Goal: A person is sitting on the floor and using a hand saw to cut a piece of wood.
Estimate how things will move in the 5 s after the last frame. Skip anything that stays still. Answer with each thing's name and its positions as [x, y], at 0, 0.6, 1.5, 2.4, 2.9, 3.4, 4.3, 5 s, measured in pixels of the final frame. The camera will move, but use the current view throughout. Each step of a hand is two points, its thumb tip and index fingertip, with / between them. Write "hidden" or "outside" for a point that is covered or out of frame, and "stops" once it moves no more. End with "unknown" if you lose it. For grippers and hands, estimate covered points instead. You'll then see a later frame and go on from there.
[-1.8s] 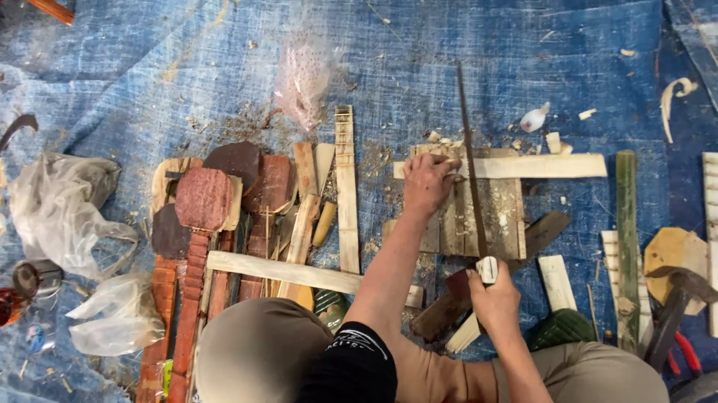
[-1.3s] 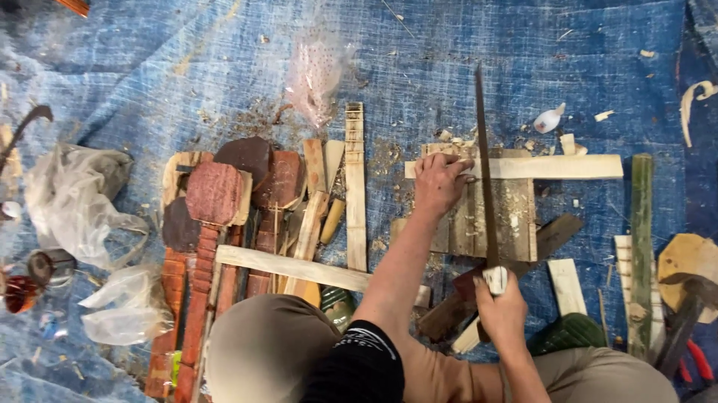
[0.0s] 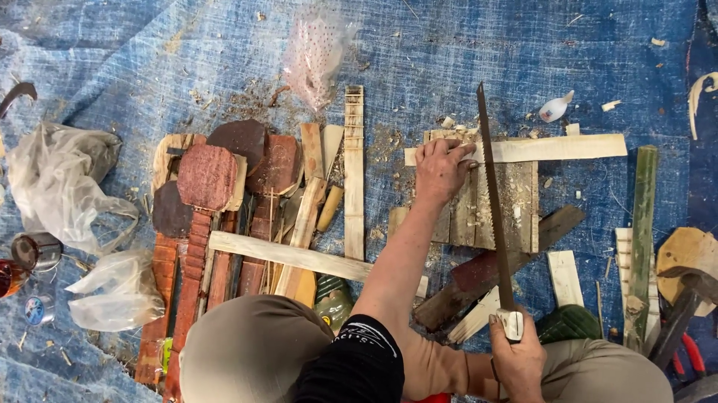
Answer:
hand saw with white handle: [496, 215] [493, 202] [487, 175] [486, 169] [487, 164] [485, 166] [487, 190] [485, 172]
right hand: [494, 325]/[515, 309] [491, 309]/[506, 296] [483, 281]/[506, 265] [484, 272]/[502, 258] [483, 267]/[500, 256] [480, 265]/[498, 254] [483, 291]/[504, 277] [483, 273]/[494, 268]

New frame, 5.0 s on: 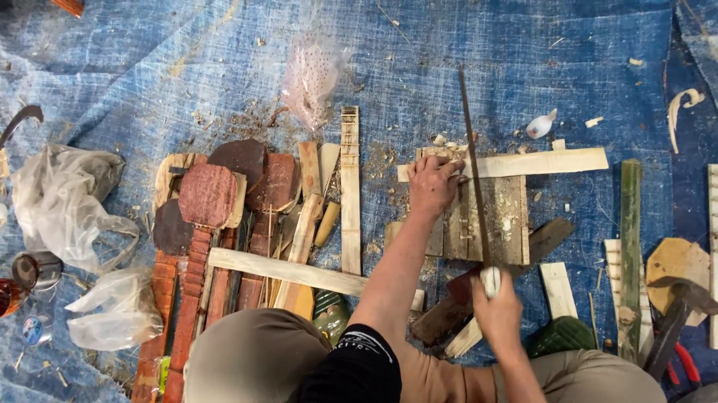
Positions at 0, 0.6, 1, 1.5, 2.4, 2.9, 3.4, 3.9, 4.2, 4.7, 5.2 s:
hand saw with white handle: [476, 185] [482, 181] [480, 197] [479, 199] [476, 178] [474, 178] [474, 179] [476, 180] [482, 227] stops
right hand: [476, 283]/[486, 277] [474, 281]/[490, 271] [473, 297]/[485, 291] [475, 301]/[494, 289] [474, 274]/[490, 265] [474, 275]/[489, 267] [474, 276]/[492, 266] [473, 277]/[487, 269] [479, 329]/[497, 319] stops

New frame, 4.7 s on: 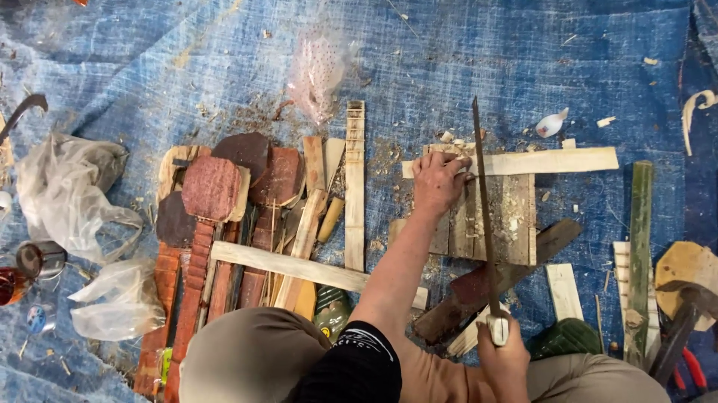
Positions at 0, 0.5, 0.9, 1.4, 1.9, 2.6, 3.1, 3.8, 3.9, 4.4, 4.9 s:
hand saw with white handle: [488, 224] [489, 220] [484, 200] [483, 190] [482, 178] [488, 223] [490, 228] [483, 196] [479, 171] [479, 168] [479, 175]
right hand: [482, 328]/[499, 315] [484, 326]/[504, 314] [479, 302]/[494, 294] [478, 290]/[491, 282] [476, 279]/[493, 269] [482, 328]/[499, 312] [482, 334]/[503, 320] [479, 294]/[493, 284] [478, 269]/[492, 263] [477, 260]/[493, 253] [475, 271]/[491, 261]

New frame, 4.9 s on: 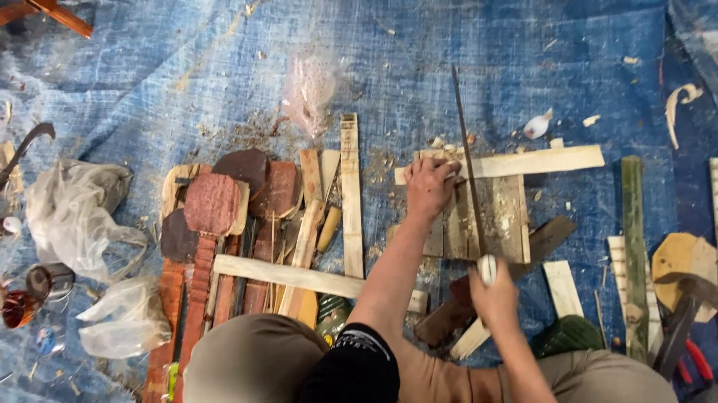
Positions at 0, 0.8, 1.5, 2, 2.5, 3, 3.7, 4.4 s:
hand saw with white handle: [471, 179] [482, 229] [477, 203] [479, 209] [481, 225] [484, 231] [469, 174] [480, 217]
right hand: [472, 274]/[488, 263] [482, 333]/[499, 317] [476, 297]/[494, 286] [479, 309]/[493, 297] [483, 324]/[503, 310] [485, 332]/[503, 317] [471, 264]/[495, 255] [479, 319]/[498, 305]

